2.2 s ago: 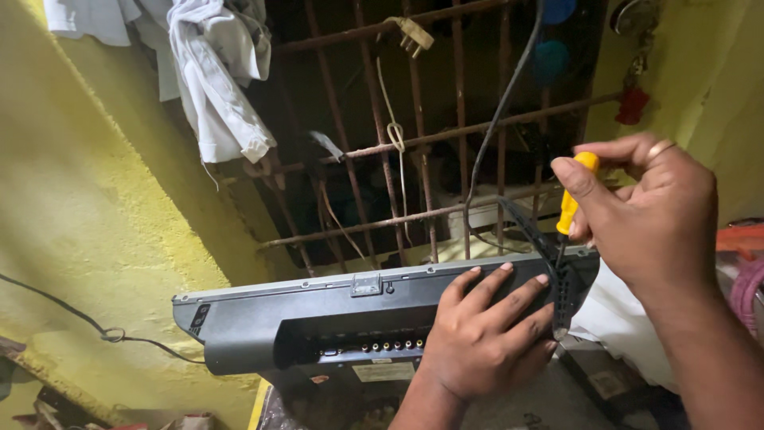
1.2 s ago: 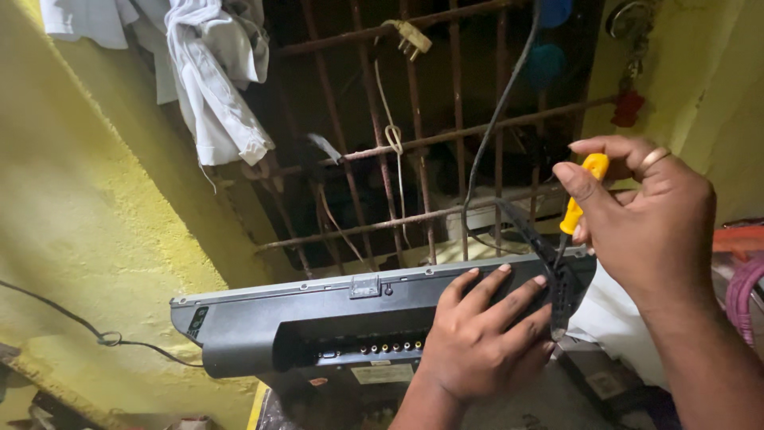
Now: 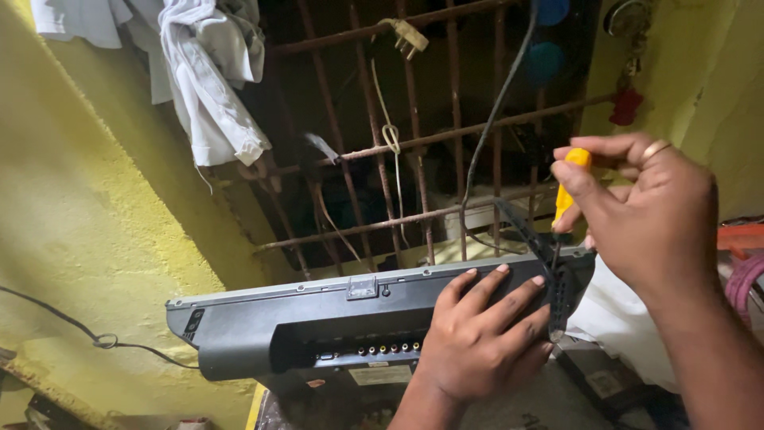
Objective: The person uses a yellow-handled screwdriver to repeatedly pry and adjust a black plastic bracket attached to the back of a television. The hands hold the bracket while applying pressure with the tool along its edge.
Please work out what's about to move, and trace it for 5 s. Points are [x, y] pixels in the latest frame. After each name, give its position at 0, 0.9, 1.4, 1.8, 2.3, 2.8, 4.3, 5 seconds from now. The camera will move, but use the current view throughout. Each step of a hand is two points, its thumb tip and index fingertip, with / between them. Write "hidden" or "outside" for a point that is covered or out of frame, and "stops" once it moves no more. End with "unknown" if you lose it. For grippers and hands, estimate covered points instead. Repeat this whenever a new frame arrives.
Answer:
yellow-handled screwdriver: [565, 202] [574, 213] [568, 208] [576, 213] [570, 211] [578, 212] [570, 213] [576, 212]
right hand: [565, 167]/[580, 155] [564, 176]/[597, 157] [578, 168]/[571, 159] [567, 175]/[584, 155] [575, 174]/[579, 160] [591, 167]/[577, 156] [560, 174]/[571, 159] [566, 179]/[591, 145]

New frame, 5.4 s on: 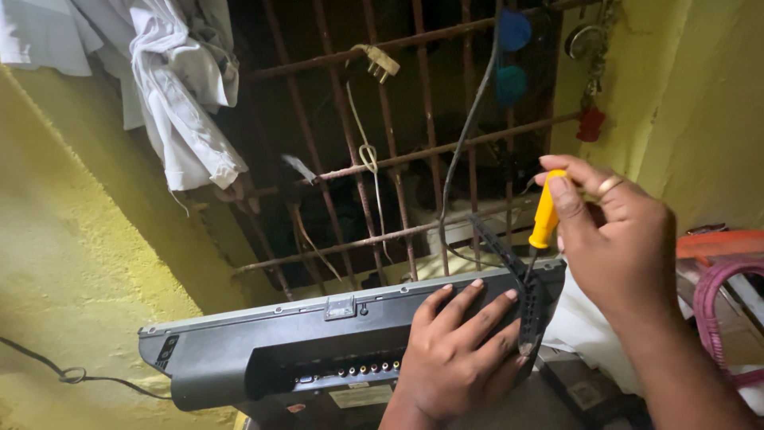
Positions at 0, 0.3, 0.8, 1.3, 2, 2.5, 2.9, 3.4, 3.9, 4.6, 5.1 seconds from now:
yellow-handled screwdriver: [544, 222] [549, 228] [535, 224] [535, 227] [532, 229] [534, 223] [528, 225] [521, 222] [535, 220] [537, 227] [532, 222]
right hand: [553, 184]/[548, 164] [541, 191]/[570, 173] [540, 178]/[541, 160] [531, 189]/[535, 174] [522, 197]/[548, 184] [541, 184]/[528, 168] [512, 188]/[538, 175] [520, 191]/[511, 174] [526, 187]/[532, 173] [519, 191]/[530, 175] [532, 186]/[528, 173]

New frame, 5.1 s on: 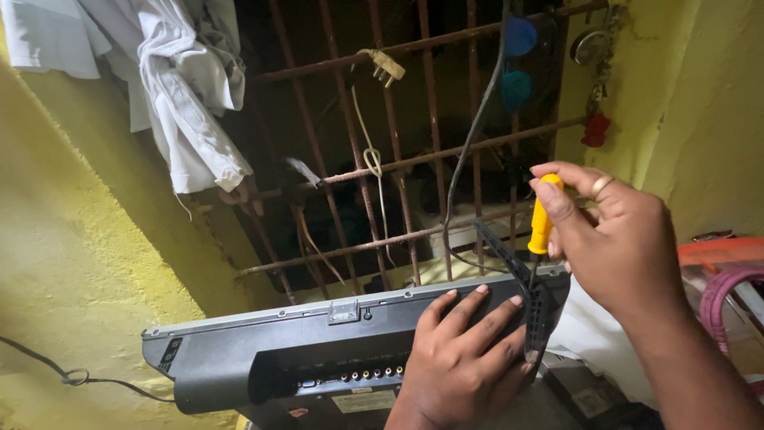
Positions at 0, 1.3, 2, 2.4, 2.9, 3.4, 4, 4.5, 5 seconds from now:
right hand: [541, 191]/[538, 178] [539, 192]/[542, 177] [534, 195]/[549, 165] [547, 192]/[539, 180] stops

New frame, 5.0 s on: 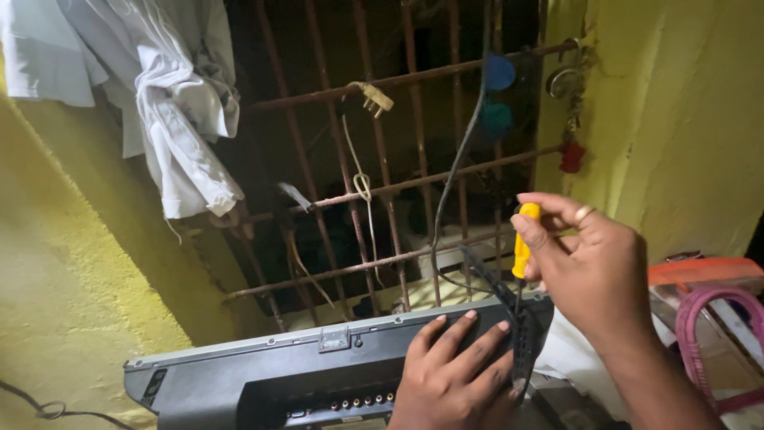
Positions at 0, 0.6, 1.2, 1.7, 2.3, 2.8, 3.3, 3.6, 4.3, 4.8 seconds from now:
yellow-handled screwdriver: [523, 253] [526, 257] [526, 257] [524, 254] [532, 256] [570, 262] [577, 304] [580, 309] [674, 396] outside
left hand: [512, 386]/[515, 351] [515, 388]/[510, 348] [510, 377]/[492, 323] [506, 340]/[489, 322] [494, 319]/[485, 312] [491, 324]/[506, 285] [494, 308]/[495, 273] [491, 303]/[493, 265] [493, 298]/[496, 266] [494, 293]/[498, 265]
right hand: [520, 223]/[522, 202] [526, 222]/[521, 209] [514, 233]/[525, 198] [518, 234]/[523, 207] [516, 239]/[531, 210] [562, 243]/[589, 237] [575, 311]/[593, 303] [596, 320]/[587, 325] [690, 405]/[678, 416] outside

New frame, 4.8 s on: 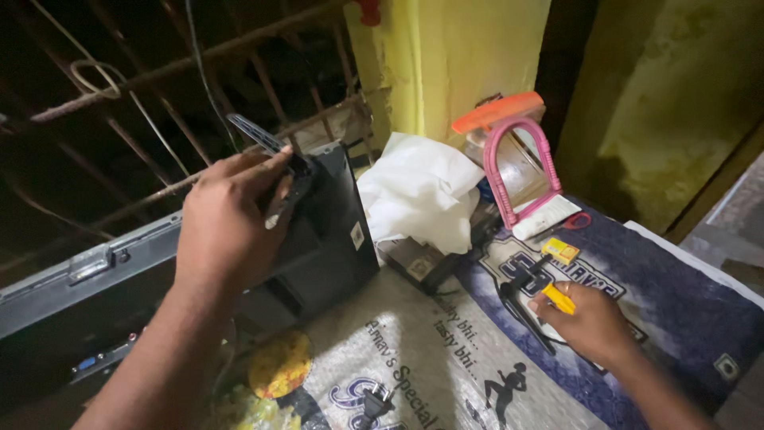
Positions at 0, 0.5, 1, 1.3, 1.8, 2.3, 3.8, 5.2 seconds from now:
yellow-handled screwdriver: [553, 294] [567, 322] [583, 332] [594, 326] [594, 289] [541, 238] [351, 175] [315, 162]
left hand: [289, 183]/[288, 149] [308, 191]/[309, 156] [313, 198]/[315, 162] [314, 199]/[315, 163] [313, 202]/[313, 165] [315, 206]/[314, 168] [300, 206]/[308, 177] [302, 206]/[309, 183]
right hand: [534, 305]/[543, 304] [556, 329]/[568, 320] [567, 336]/[588, 331] [576, 332]/[590, 332] [571, 296]/[562, 302] [527, 249]/[511, 241] [338, 192]/[345, 163] [339, 199]/[316, 155]

